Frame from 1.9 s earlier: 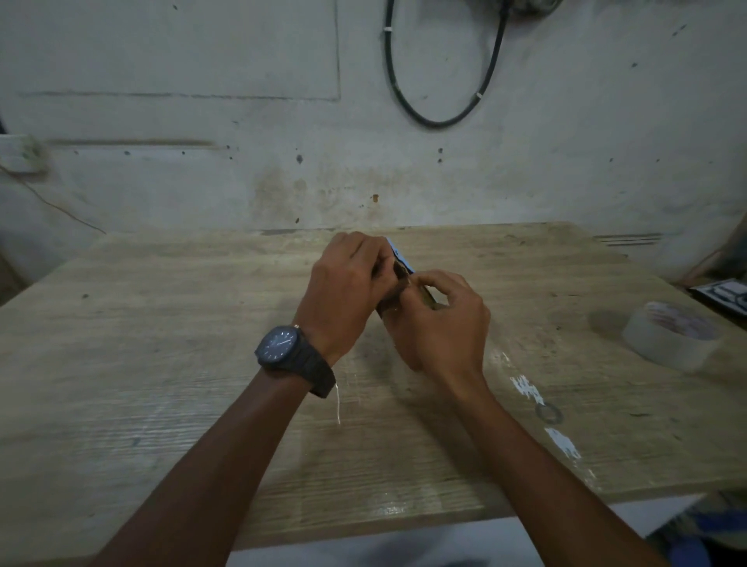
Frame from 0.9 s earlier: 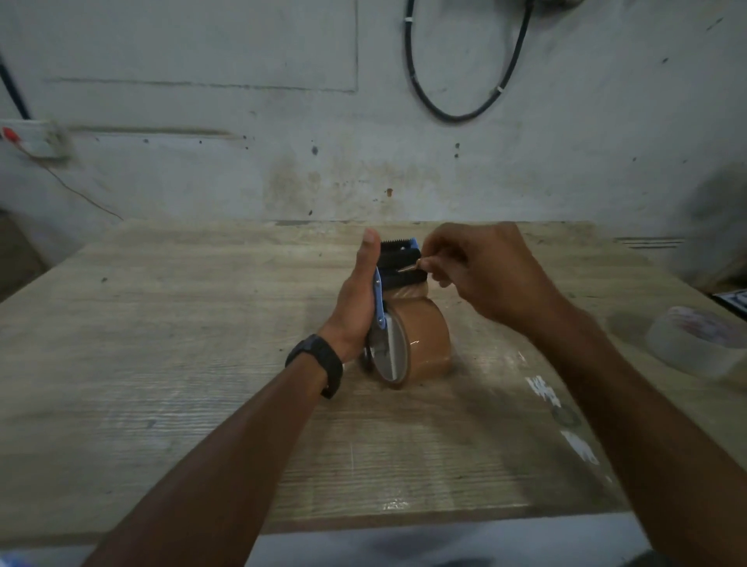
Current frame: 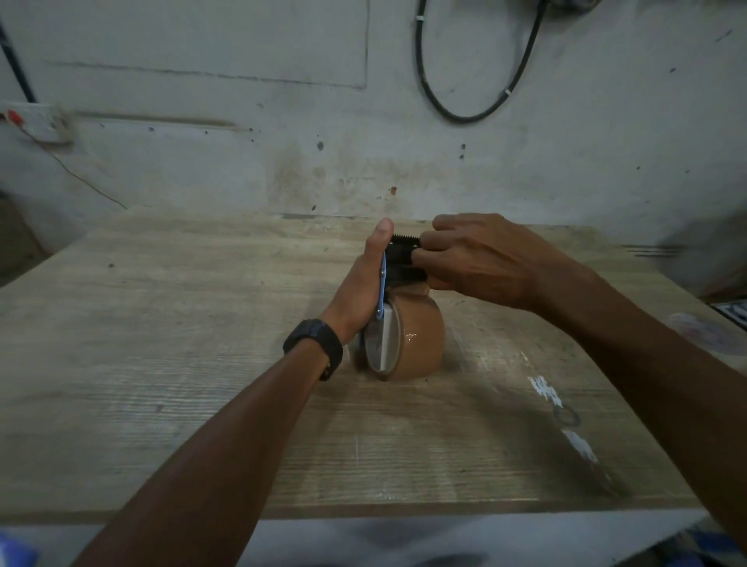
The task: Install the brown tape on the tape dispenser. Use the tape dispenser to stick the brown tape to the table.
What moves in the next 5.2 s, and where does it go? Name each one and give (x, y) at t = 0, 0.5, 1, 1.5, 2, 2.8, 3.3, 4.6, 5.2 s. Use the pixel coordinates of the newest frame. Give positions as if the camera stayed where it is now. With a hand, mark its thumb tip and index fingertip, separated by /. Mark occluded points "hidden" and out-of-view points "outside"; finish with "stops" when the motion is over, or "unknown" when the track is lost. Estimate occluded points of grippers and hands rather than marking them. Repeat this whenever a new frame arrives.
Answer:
blue tape dispenser: (391, 290) (386, 288) (382, 288) (385, 287) (380, 297) (383, 293) (375, 282) (422, 316) (430, 499)
brown tape roll: (407, 334) (394, 335) (395, 334) (396, 337) (390, 345) (393, 338) (400, 314) (408, 361) outside
left hand: (390, 218)/(427, 253) (376, 217)/(417, 246) (378, 218)/(418, 250) (377, 220)/(421, 251) (390, 225)/(425, 252) (388, 218)/(423, 252) (394, 218)/(411, 230) (396, 250)/(403, 260) (403, 356)/(401, 362)
right hand: (425, 273)/(427, 265) (432, 277)/(436, 276) (409, 279)/(409, 268) (432, 270)/(427, 266) (401, 261)/(394, 248) (426, 250)/(424, 248) (455, 270)/(459, 261) (419, 331)/(413, 316) (423, 488)/(399, 522)

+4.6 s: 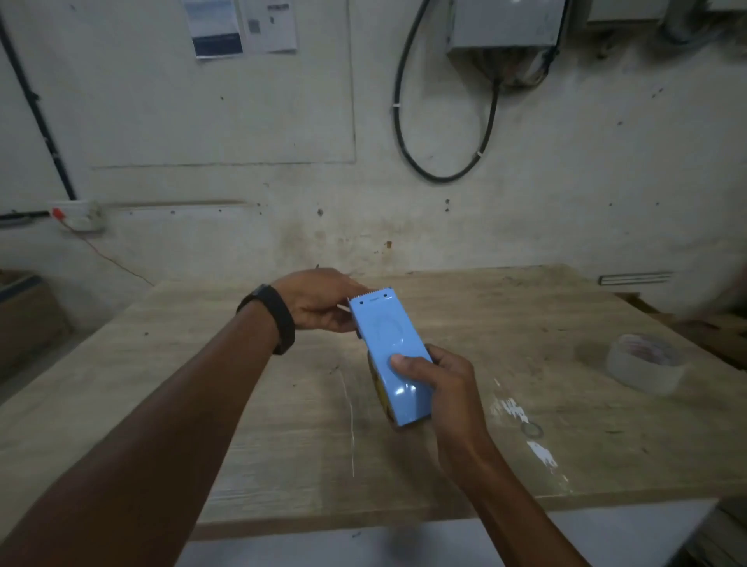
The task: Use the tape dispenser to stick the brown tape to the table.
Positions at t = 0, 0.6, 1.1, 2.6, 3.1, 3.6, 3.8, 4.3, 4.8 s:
blue tape dispenser: (391, 353) (396, 485) outside outside outside outside outside outside outside
brown tape roll: (383, 388) outside outside outside outside outside outside outside outside
left hand: (375, 303)/(380, 311) (383, 387)/(384, 393) (395, 423)/(379, 430) (410, 441)/(394, 429) (396, 444)/(399, 441) (409, 461)/(372, 491) (408, 483)/(391, 488) (406, 478)/(388, 477) (422, 485)/(390, 468)
right hand: (388, 364)/(385, 354) (388, 473)/(376, 508) outside outside outside outside outside outside outside

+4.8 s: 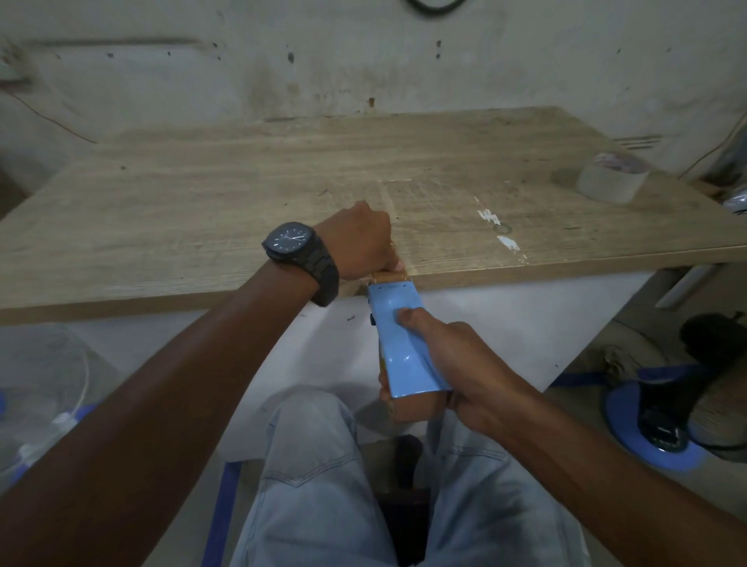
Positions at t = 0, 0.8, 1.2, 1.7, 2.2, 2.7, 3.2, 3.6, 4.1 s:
blue tape dispenser: (405, 339) (412, 416) (417, 390) (456, 370) (467, 339) (402, 146) (395, 160) (397, 160) (405, 157)
brown tape roll: (416, 404) (434, 470) (445, 457) (466, 449) hidden hidden hidden (440, 167) (442, 168)
left hand: (406, 261)/(379, 256) (398, 253)/(373, 249) (405, 264)/(380, 258) (401, 273)/(386, 269) (386, 292)/(374, 236) (351, 183)/(332, 164) (344, 179)/(329, 170) (346, 182)/(331, 174) (345, 186)/(332, 178)
right hand: (391, 318)/(392, 347) (403, 388)/(396, 408) (402, 358)/(409, 401) (449, 337)/(447, 390) (467, 317)/(453, 359) (399, 182)/(435, 183) (395, 181)/(407, 180) (392, 178)/(405, 175) (402, 173)/(405, 174)

